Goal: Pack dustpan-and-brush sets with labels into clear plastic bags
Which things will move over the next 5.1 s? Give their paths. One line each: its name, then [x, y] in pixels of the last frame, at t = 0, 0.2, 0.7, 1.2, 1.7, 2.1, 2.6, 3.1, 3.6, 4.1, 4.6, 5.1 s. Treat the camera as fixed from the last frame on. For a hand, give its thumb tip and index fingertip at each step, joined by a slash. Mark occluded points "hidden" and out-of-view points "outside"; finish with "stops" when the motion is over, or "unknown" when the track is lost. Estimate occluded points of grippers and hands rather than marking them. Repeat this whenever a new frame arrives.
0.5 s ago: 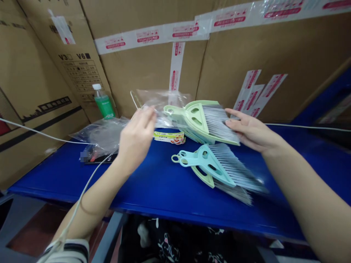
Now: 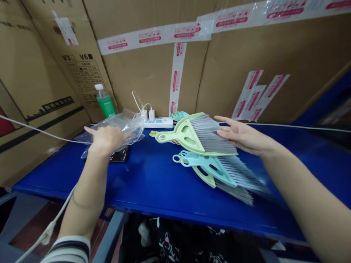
green dustpan: [200, 137] [200, 139] [210, 138] [233, 122] [240, 112] [211, 124] [221, 128] [221, 128] [221, 128] [222, 129] [215, 128] [212, 128]
green brush with grey bristles: [196, 134] [195, 137] [201, 136] [225, 126] [242, 133] [225, 146] [222, 155] [221, 155] [234, 156] [248, 166] [251, 163] [251, 163]
light blue brush: [220, 167] [220, 167] [220, 167] [220, 167] [220, 167] [220, 167] [220, 167] [220, 167] [240, 170] [258, 177] stops
light blue brush: hidden hidden hidden hidden hidden [216, 171] [216, 171] [216, 171] [232, 176] [237, 176] [243, 177] [249, 176]
green brush with grey bristles: [213, 180] [213, 180] [213, 180] [213, 180] [213, 180] [213, 180] [213, 180] [214, 178] [226, 183] [228, 184] [237, 188] [241, 186]
left hand: [133, 129]/[120, 139] [156, 135]/[147, 130] [180, 142]/[174, 136] [195, 130]/[194, 121] [204, 118]/[208, 114] [187, 116]/[191, 116] [189, 129]/[185, 136] [195, 149]/[185, 160] [210, 171]/[201, 164] [198, 172]/[207, 162] [206, 169]/[216, 163] [199, 132]/[205, 131]
right hand: [211, 130]/[209, 118] [211, 132]/[205, 120] [206, 138]/[208, 143] [202, 142]/[214, 145] [221, 132]/[226, 137] [205, 154]/[212, 157] [208, 175]/[219, 170] [213, 172]/[224, 172] [216, 162]/[231, 166] [220, 140]/[212, 140] [218, 136]/[205, 134] [213, 130]/[202, 129]

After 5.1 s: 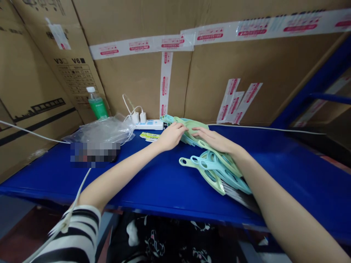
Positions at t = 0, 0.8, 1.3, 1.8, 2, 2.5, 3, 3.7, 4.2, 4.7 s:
green brush with grey bristles: [224, 159] [235, 162] [232, 158] [232, 156] [231, 153] [227, 149] [232, 149] [237, 148] [234, 152] [248, 155]
light blue brush: [227, 170] [227, 170] [235, 174] [232, 170] [231, 167] [225, 158] [234, 160] [240, 160] [235, 161] [245, 162]
light blue brush: [219, 172] [219, 172] [221, 173] [222, 171] [223, 167] [222, 159] [225, 159] [225, 156] [221, 153] [225, 153]
green brush with grey bristles: [218, 182] [218, 182] [218, 183] [220, 178] [225, 175] [223, 166] [225, 166] [220, 161] [216, 160] [214, 162]
left hand: [184, 133]/[189, 133] [185, 136]/[183, 131] [182, 134]/[183, 130] [162, 152]/[171, 145] [141, 159]/[147, 156] [121, 156]/[124, 156] [132, 157]/[136, 156] [148, 158]/[152, 158] stops
right hand: [195, 131]/[187, 131] [207, 151]/[206, 149] [200, 183]/[192, 149] [205, 173]/[192, 159] [209, 170]/[192, 158] [212, 161]/[198, 152] [202, 156]/[196, 152] [198, 150]/[199, 148] [207, 159]/[202, 142] [224, 152]/[219, 147]

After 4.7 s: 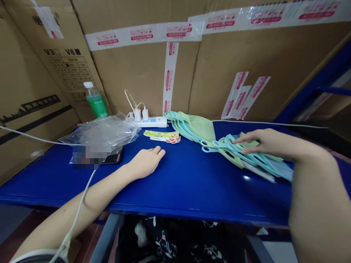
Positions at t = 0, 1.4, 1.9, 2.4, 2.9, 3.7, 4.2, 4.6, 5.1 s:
green brush with grey bristles: [263, 151] [264, 163] [264, 163] [282, 171] [267, 161] [241, 147] [243, 148] [252, 142] [255, 150]
light blue brush: [263, 160] [263, 172] [263, 172] [266, 172] [257, 165] [241, 154] [244, 157] [250, 151] [256, 160]
light blue brush: [237, 150] [236, 148] [233, 147] [231, 148] [231, 148] [229, 151] [233, 154] [237, 156] [241, 158]
right hand: [237, 149]/[229, 144] [220, 151]/[214, 149] [230, 154]/[219, 139] [261, 160]/[255, 159] [227, 156]/[216, 150] [206, 150]/[196, 147] [201, 152]/[193, 150] [214, 144]/[203, 142] [212, 153]/[203, 152]

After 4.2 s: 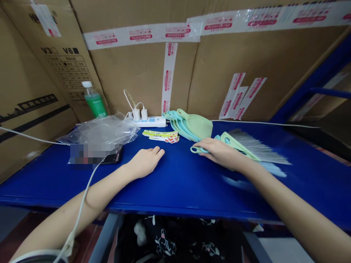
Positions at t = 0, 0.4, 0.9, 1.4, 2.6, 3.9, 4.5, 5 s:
green brush with grey bristles: [240, 147] [248, 141] [251, 149] [251, 149] [261, 154] stops
light blue brush: [241, 156] [247, 150] [252, 159] [251, 159] [255, 161] stops
light blue brush: [230, 153] [234, 155] [238, 156] [240, 158] [243, 155] stops
left hand: [154, 158]/[158, 158] [154, 158]/[158, 158] [154, 158]/[157, 158] [154, 158]/[158, 158] [154, 158]/[158, 158] [165, 163]/[156, 167] stops
right hand: [200, 151]/[191, 150] [212, 144]/[201, 141] [210, 153]/[202, 152] [205, 156]/[201, 147] [193, 135]/[192, 138] [179, 154]/[181, 157] [200, 154]/[196, 154] [188, 155]/[188, 156]

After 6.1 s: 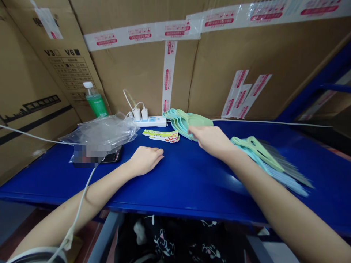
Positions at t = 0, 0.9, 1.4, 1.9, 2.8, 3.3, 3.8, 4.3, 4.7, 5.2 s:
green dustpan: [200, 123] [191, 122] [181, 144] [182, 154] [177, 166] [178, 167] [181, 172] [183, 175] stops
green brush with grey bristles: [264, 154] [264, 154] [264, 154] [264, 154] [267, 152] [205, 150] [186, 159] [182, 176] [179, 175] [179, 176]
left hand: [161, 157]/[155, 160] [161, 154]/[158, 157] [166, 161]/[166, 162] [168, 170]/[168, 173] [156, 147]/[151, 151] [156, 146]/[153, 155] [158, 140]/[157, 156] [163, 152]/[159, 158] [166, 156]/[165, 158] [165, 160]/[164, 163]
right hand: [194, 135]/[190, 136] [196, 138]/[191, 139] [185, 169]/[177, 169] [189, 179]/[186, 184] [232, 138]/[239, 137] [180, 150]/[173, 146] [157, 162]/[153, 157] [166, 165]/[160, 150] [161, 165]/[157, 149] [162, 165]/[157, 150]

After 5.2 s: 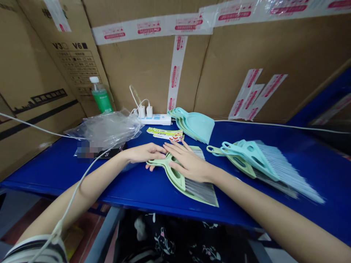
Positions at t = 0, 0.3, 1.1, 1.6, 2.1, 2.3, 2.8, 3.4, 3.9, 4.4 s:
green dustpan: [189, 176] [189, 177] [189, 177] [189, 179] [186, 183] [186, 183] [186, 182] stops
colourful paper label: [166, 133] [166, 133] [166, 133] [166, 133] [166, 133] [167, 134] [176, 145] [198, 169] [193, 175] [195, 180]
left hand: [169, 159]/[169, 162] [169, 159]/[167, 164] [168, 160]/[168, 164] [168, 163]/[171, 163] [167, 167]/[168, 165] [167, 168]/[168, 165] [166, 168]/[173, 159] [169, 162]/[172, 159] stops

